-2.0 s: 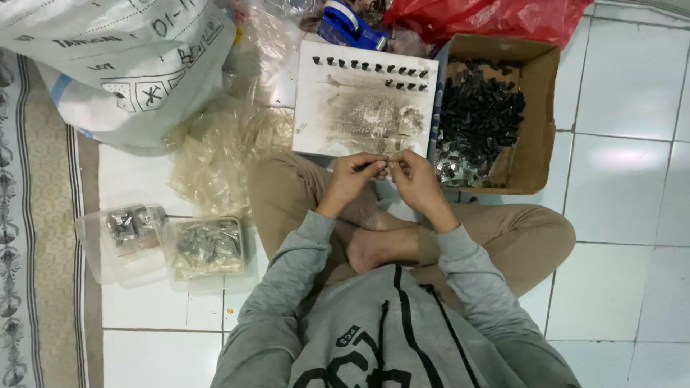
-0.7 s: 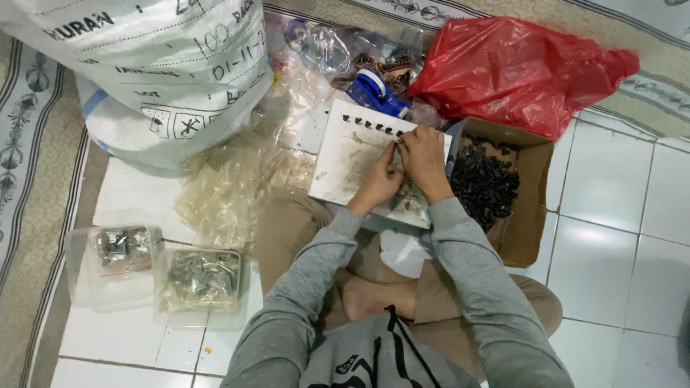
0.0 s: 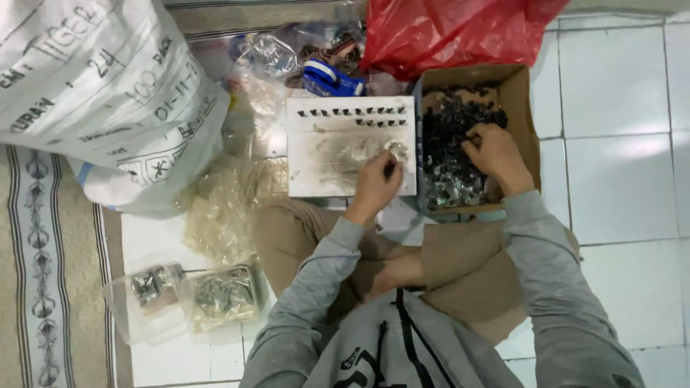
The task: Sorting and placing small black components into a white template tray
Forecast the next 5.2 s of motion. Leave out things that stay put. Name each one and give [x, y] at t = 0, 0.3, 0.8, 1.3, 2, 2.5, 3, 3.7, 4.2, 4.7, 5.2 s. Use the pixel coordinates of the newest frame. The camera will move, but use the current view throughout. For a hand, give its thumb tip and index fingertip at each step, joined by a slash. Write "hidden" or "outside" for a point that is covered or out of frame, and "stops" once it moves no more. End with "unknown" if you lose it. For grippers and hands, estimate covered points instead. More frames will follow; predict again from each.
small black component: hidden hidden hidden hidden hidden hidden [402, 176] [372, 201] [370, 209] [369, 194] [356, 179]
left hand: [401, 167]/[398, 164] [449, 179]/[452, 172] [453, 147]/[466, 132] [440, 149]/[451, 138] [446, 150]/[453, 144] [449, 148]/[450, 146] [400, 179]/[403, 175] [365, 203]/[368, 196] [365, 207]/[368, 200] [366, 195]/[368, 188] [354, 180]/[355, 172]
right hand: [466, 142]/[468, 134] [463, 172]/[463, 165] [470, 163]/[464, 156] [476, 151]/[469, 150] [457, 149]/[453, 156] [464, 151]/[460, 153] [458, 151]/[455, 149] [384, 201]/[382, 202] [376, 209]/[375, 211] [378, 194]/[377, 191] [357, 181]/[357, 177]

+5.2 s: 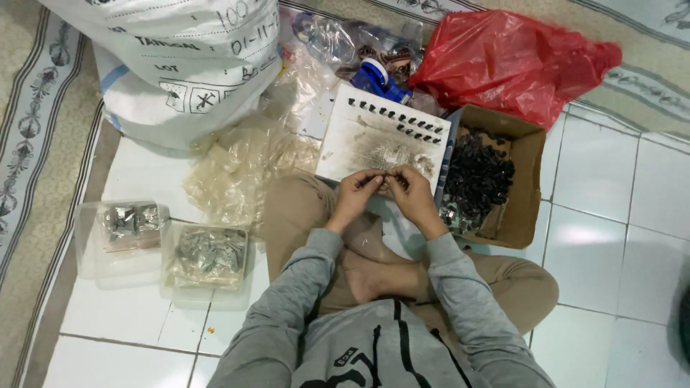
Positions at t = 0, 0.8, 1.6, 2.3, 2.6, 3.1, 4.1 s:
small black component: [385, 176] [391, 121] stops
left hand: [382, 177]/[384, 170] [391, 155]/[384, 122] [393, 155]/[384, 122] [397, 163]/[389, 138] [430, 187]/[437, 174] [453, 183]/[457, 181] [454, 176]/[460, 175]
right hand: [387, 178]/[388, 174] [397, 124]/[398, 119] [393, 128]/[395, 120] [473, 167]/[475, 162] [481, 207]/[482, 204] [472, 194]/[470, 187] [476, 190]/[471, 185]

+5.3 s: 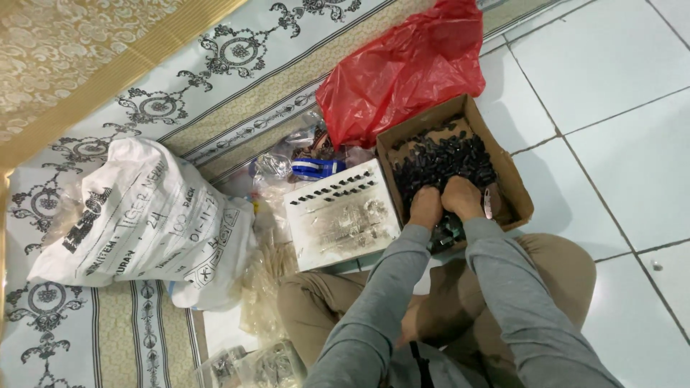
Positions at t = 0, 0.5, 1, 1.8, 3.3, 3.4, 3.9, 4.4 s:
small black component: hidden [429, 196] [371, 250] [369, 264] [336, 220] [328, 207] [324, 200] [327, 199]
left hand: [432, 200]/[432, 199] [428, 198]/[430, 193] [365, 254]/[366, 246] [361, 267]/[361, 259] [331, 238]/[320, 222] [324, 230]/[312, 214] [337, 224]/[318, 205] [343, 222]/[324, 204]
right hand: [453, 193]/[451, 200] [443, 176]/[444, 175] [400, 231]/[396, 231] [373, 265]/[370, 263] [335, 223]/[332, 218] [328, 211]/[325, 206] [322, 201]/[319, 197] [327, 202]/[324, 197]

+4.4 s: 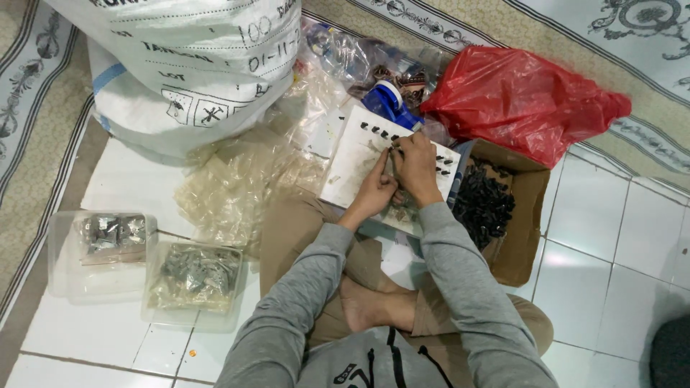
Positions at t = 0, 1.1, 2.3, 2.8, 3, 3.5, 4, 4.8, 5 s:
left hand: [394, 184]/[387, 151] [405, 191]/[411, 177] [464, 208]/[462, 203] [481, 224]/[487, 218] [487, 224]/[494, 213] [473, 221]/[477, 213] [473, 231]/[478, 221] [393, 212]/[393, 205] [396, 215]/[395, 207]
right hand: [394, 153]/[396, 146] [474, 240]/[474, 237] [479, 223]/[475, 218] [484, 219]/[478, 219] [492, 219]/[485, 220] [479, 220]/[474, 221] [490, 226]/[483, 231] [418, 218]/[416, 215] [411, 218]/[409, 214]

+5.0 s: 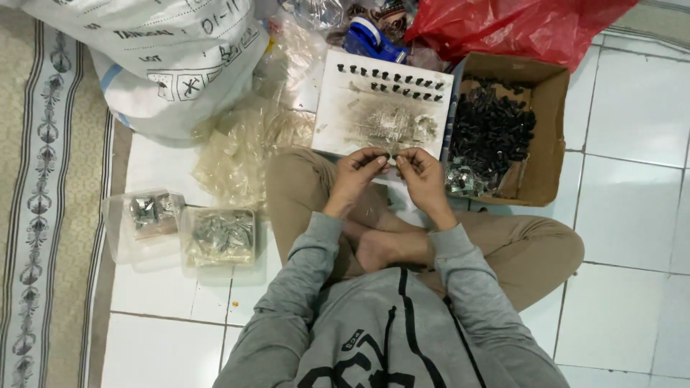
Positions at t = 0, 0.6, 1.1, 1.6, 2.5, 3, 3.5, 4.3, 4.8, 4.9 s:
small black component: [389, 160] [391, 164] [381, 144] [363, 90] [360, 82] [368, 83] stops
left hand: [385, 159]/[383, 151] [388, 163]/[388, 154] [379, 142]/[377, 135] [356, 111]/[348, 93] [369, 111]/[358, 86] [392, 130]/[384, 140] [465, 152]/[470, 142] [465, 143]/[465, 139] stops
right hand: [399, 158]/[398, 155] [395, 165]/[393, 164] [385, 147]/[386, 143] [367, 93]/[368, 89] [366, 87]/[367, 79] [488, 123]/[495, 121] [480, 154]/[478, 152] [482, 147]/[476, 154] [469, 142]/[469, 148] [471, 142]/[468, 147]

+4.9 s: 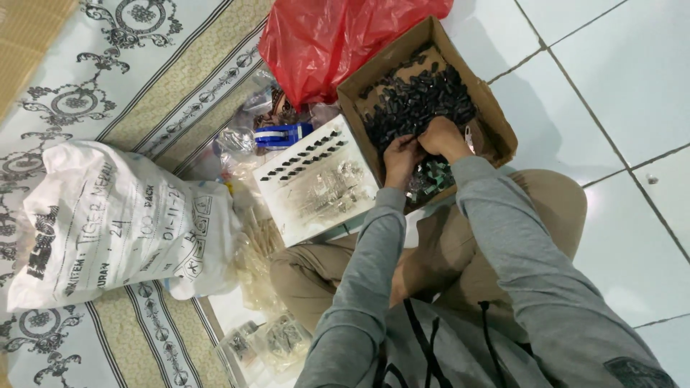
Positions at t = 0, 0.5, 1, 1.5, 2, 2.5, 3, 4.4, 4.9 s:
small black component: hidden hidden [371, 171] [329, 205] [329, 210] [309, 208] [278, 187] [275, 183] [278, 181]
left hand: [416, 140]/[413, 135] [415, 157]/[416, 143] [370, 176]/[374, 171] [327, 209]/[327, 202] [329, 213]/[326, 206] [309, 212]/[306, 204] [285, 204]/[273, 192] [297, 193]/[282, 181] [306, 199]/[306, 210]
right hand: [421, 131]/[428, 133] [437, 135]/[436, 145] [404, 139]/[403, 137] [329, 204]/[327, 202] [330, 213]/[329, 210] [310, 214]/[309, 208] [282, 187]/[278, 185] [279, 181]/[274, 178] [376, 131]/[374, 124]

